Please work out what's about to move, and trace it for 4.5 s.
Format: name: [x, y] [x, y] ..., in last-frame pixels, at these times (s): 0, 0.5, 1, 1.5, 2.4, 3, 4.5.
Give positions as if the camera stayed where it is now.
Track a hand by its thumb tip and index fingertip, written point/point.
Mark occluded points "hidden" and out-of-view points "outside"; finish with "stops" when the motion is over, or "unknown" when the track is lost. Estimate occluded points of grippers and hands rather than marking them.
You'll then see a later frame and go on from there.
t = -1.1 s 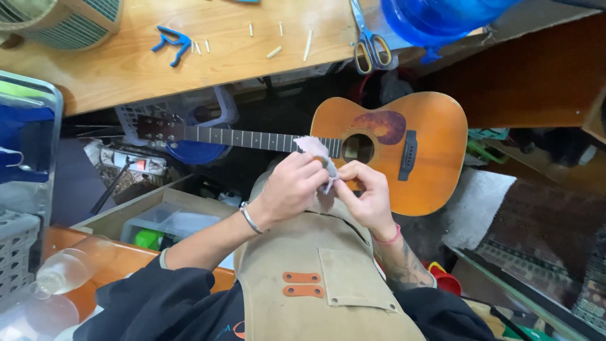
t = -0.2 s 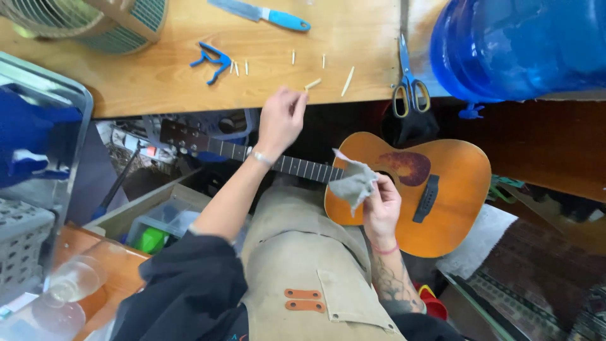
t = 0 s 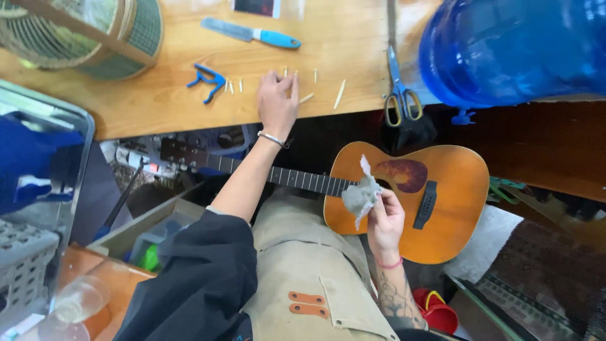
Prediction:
grey cleaning cloth: [361, 195] [371, 197] [375, 194] [350, 207] [344, 214] [340, 216] [337, 200]
small white bridge pin: [315, 75] [315, 73] [358, 138] hidden hidden hidden hidden
left hand: [295, 77]/[295, 84] [317, 76]/[307, 75] [351, 135]/[351, 140] [348, 209]/[354, 212] [341, 216]/[337, 227] [345, 217]/[337, 229] [328, 203]/[328, 212]
right hand: [378, 195]/[374, 192] [387, 198]/[385, 194] [390, 202]/[389, 195] [364, 215]/[361, 215] [350, 222]/[347, 225] [354, 219]/[350, 221] [343, 207]/[341, 212]

